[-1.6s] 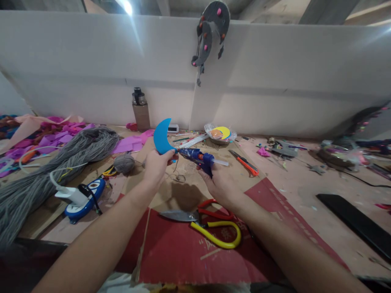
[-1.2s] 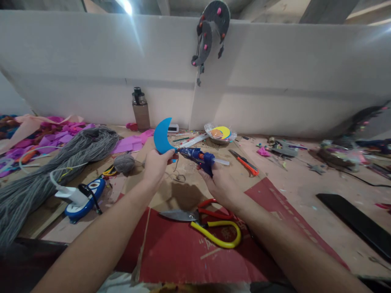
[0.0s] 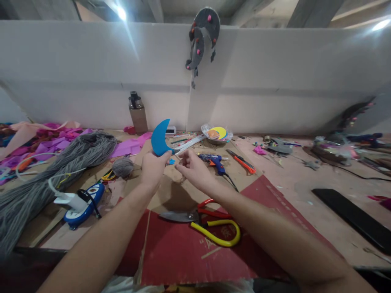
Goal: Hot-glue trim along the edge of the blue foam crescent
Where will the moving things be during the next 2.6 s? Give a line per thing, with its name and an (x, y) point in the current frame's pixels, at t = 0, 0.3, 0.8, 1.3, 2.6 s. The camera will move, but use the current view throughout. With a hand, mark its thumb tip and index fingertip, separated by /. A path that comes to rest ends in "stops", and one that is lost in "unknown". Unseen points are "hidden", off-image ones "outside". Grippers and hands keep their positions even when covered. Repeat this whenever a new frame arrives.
blue foam crescent: (159, 139) (162, 139) (172, 144) (175, 145) (171, 177)
gray yarn strand: (178, 173) (180, 172) (184, 168) (187, 170) (191, 172)
left hand: (172, 151)/(167, 156) (174, 154)/(169, 156) (181, 159)/(176, 164) (185, 159)/(180, 163) (187, 164)/(185, 162)
right hand: (176, 164)/(178, 157) (184, 155)/(181, 159) (187, 151)/(186, 158) (189, 151)/(192, 159) (188, 155)/(190, 160)

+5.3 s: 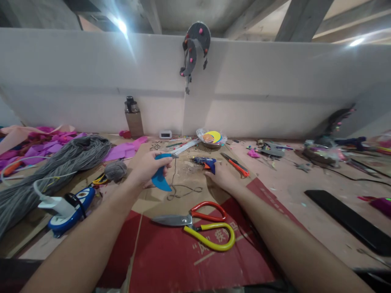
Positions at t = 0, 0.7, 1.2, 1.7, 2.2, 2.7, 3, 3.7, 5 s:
blue foam crescent: (159, 175) (162, 175) (163, 175) (165, 176) stops
blue hot glue gun: (206, 164) (202, 163) (196, 161) (196, 162) (196, 161) (197, 161) (196, 162) (197, 162) (207, 154)

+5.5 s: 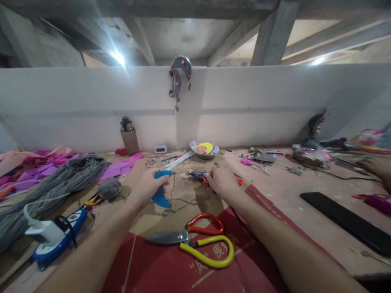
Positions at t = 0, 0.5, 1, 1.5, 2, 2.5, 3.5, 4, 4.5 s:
blue foam crescent: (159, 194) (158, 193) (159, 195) (161, 198) (163, 201) (165, 201) (173, 176) (179, 177) (171, 168)
blue hot glue gun: (200, 176) (210, 177) (210, 177) hidden hidden hidden hidden hidden hidden
gray yarn strand: (173, 199) (184, 196) (191, 196) (193, 199) (194, 199) (194, 199) stops
left hand: (171, 177)/(168, 176) (170, 177)/(168, 176) (172, 180)/(169, 178) (175, 183)/(173, 182) (176, 189)/(176, 189) (179, 191)/(178, 193) (173, 177)/(169, 169) (174, 174)/(178, 182) (184, 181)/(181, 180)
right hand: (204, 174)/(207, 175) (174, 174)/(174, 164) (178, 175)/(176, 174) (178, 175)/(177, 177) (181, 173)/(188, 183) (181, 173)/(190, 184) (184, 174)/(190, 183) stops

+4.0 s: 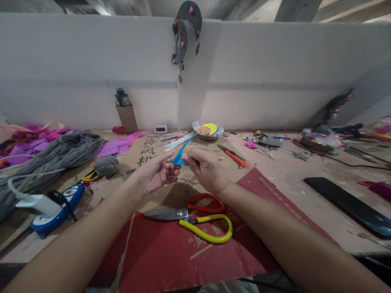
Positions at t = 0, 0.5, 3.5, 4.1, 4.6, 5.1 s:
blue foam crescent: (178, 155) (170, 146) (141, 140) (142, 141) (145, 140) (146, 140)
blue hot glue gun: hidden hidden (202, 137) (184, 152) stops
gray yarn strand: (190, 180) (191, 180) (180, 178) (177, 178) stops
left hand: (174, 153)/(177, 161) (184, 160)/(181, 159) (159, 149)/(154, 150) (160, 149)/(154, 150) (163, 151)/(158, 152) (163, 151)/(158, 153)
right hand: (183, 158)/(192, 167) (184, 155)/(192, 165) (197, 151)/(195, 148) (185, 163)/(182, 158) (185, 162)/(183, 154) (186, 163)/(183, 154)

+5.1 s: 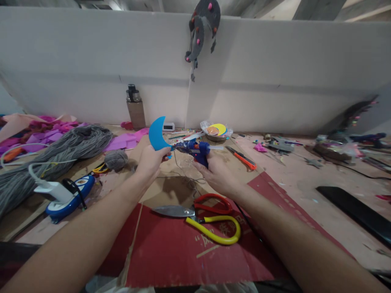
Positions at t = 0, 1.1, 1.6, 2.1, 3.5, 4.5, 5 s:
blue foam crescent: (156, 135) (159, 136) (160, 136) (164, 140) (171, 142) (182, 145) (175, 174)
blue hot glue gun: (196, 149) (203, 145) (223, 153) (229, 158) stops
gray yarn strand: (185, 177) (185, 175) (187, 178) (189, 175) (198, 180) (208, 181) (208, 181)
left hand: (173, 148)/(168, 149) (175, 148)/(169, 148) (178, 149)/(173, 149) (183, 153)/(178, 153) (190, 157)/(185, 155) (193, 166)/(191, 161) (189, 165)/(188, 159)
right hand: (195, 161)/(192, 152) (198, 157)/(199, 154) (221, 157)/(229, 160) (184, 165)/(192, 155) (192, 157)/(194, 161) (195, 158)/(200, 164) (194, 163)/(201, 165)

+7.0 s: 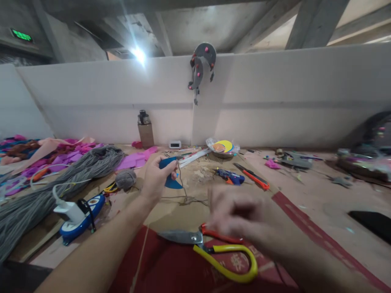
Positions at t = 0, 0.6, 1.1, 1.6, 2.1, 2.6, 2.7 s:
blue foam crescent: (169, 173) (172, 169) (111, 141) (108, 140) (175, 179) (174, 182) (174, 181)
blue hot glue gun: (232, 177) (232, 177) (232, 177) (232, 177) (230, 179) (229, 162) (228, 164)
gray yarn strand: (186, 195) (194, 181) (183, 182) (151, 199) (178, 211) (168, 208) (168, 208)
left hand: (178, 161)/(172, 162) (183, 166)/(178, 168) (123, 136)/(118, 139) (114, 135)/(115, 140) (185, 165)/(180, 165) stops
right hand: (212, 227)/(218, 240) (189, 190)/(189, 182) (192, 193)/(189, 198) (225, 187)/(221, 193) (230, 185)/(232, 183) (221, 181)/(220, 170) (221, 183)/(219, 174)

